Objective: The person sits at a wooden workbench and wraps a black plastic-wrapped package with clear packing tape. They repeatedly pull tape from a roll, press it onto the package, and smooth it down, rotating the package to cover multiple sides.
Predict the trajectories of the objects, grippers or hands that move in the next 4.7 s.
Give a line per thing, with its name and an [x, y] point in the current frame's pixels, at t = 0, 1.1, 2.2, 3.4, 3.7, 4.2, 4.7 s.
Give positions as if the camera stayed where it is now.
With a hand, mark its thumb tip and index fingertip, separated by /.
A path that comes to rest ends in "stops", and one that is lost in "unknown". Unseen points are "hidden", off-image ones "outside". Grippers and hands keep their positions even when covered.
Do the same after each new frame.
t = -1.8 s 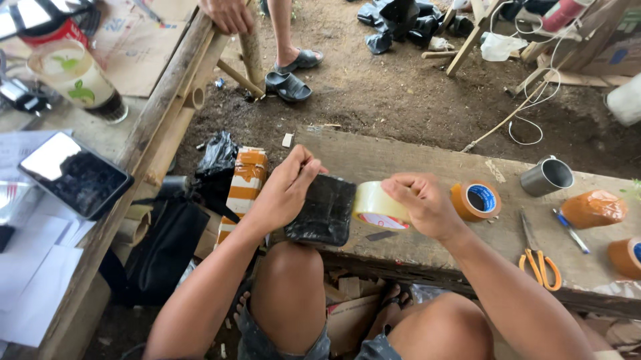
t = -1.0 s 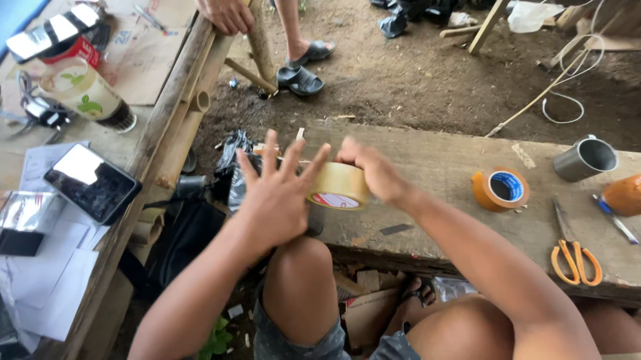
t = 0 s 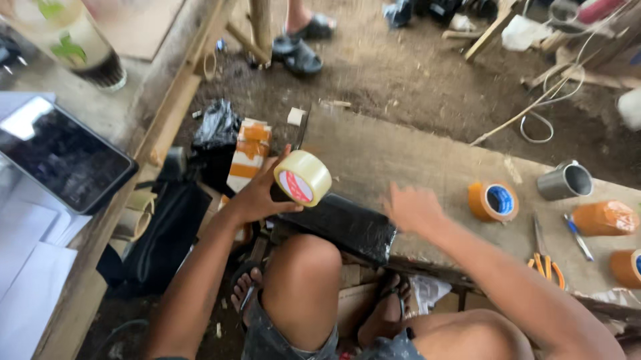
black plastic-wrapped package: [339, 222] [326, 226] [316, 229] [328, 211] [338, 208] [338, 215] [334, 212]
clear packing tape roll: [302, 179] [375, 208] [407, 243] [396, 263] [392, 274] [380, 270] [380, 267]
left hand: [300, 214]/[288, 147] [280, 166]/[277, 175] [275, 172]/[271, 180] [384, 255]/[397, 227] [385, 259]/[401, 240] [379, 220]/[360, 208] [365, 201]/[368, 174]
right hand: [382, 199]/[392, 193] [375, 206]/[384, 207] [409, 232]/[411, 244] [404, 252]/[405, 265] [401, 253]/[395, 264] [391, 256]/[386, 268] [391, 253]/[384, 264]

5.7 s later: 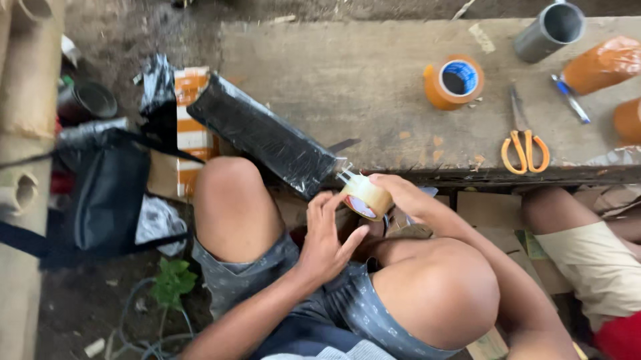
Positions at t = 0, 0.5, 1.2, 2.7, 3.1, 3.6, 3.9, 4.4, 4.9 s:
clear packing tape roll: [367, 197] [374, 204] [379, 207] [315, 91] stops
small dark cutter blade: [344, 145] [342, 151] hidden [362, 121] stops
left hand: [363, 228]/[345, 189] [381, 216]/[364, 180] [386, 215]/[369, 184] [336, 191]/[339, 166] [330, 195]/[337, 185] [335, 197]/[339, 186] [335, 194]/[339, 187] [329, 199]/[335, 190] [337, 194]/[332, 188]
right hand: [375, 180]/[362, 184] [345, 155]/[346, 145] [376, 181]/[359, 174] [351, 181]/[356, 171] [356, 176]/[357, 175] [356, 195]/[340, 168] [353, 195]/[342, 179] [337, 187]/[336, 185] [338, 190]/[339, 190]

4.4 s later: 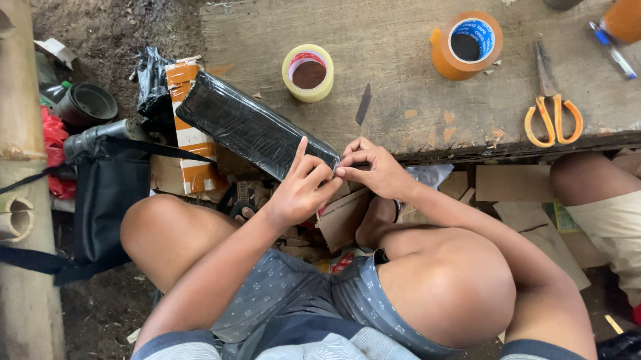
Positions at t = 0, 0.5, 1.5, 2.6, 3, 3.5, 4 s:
black plastic-wrapped package: [258, 131] [258, 128] [254, 122] [257, 142] [246, 135] [179, 23] [267, 87]
left hand: [332, 189]/[336, 180] [339, 183]/[333, 178] [304, 157]/[312, 141] [99, 41]/[164, 53] [36, 58]/[138, 44] [10, 100]/[35, 22] [175, 152]/[205, 71]
right hand: [341, 175]/[340, 172] [342, 177]/[343, 177] [338, 164]/[327, 140] [271, 165]/[261, 107] [274, 149]/[259, 113] outside outside

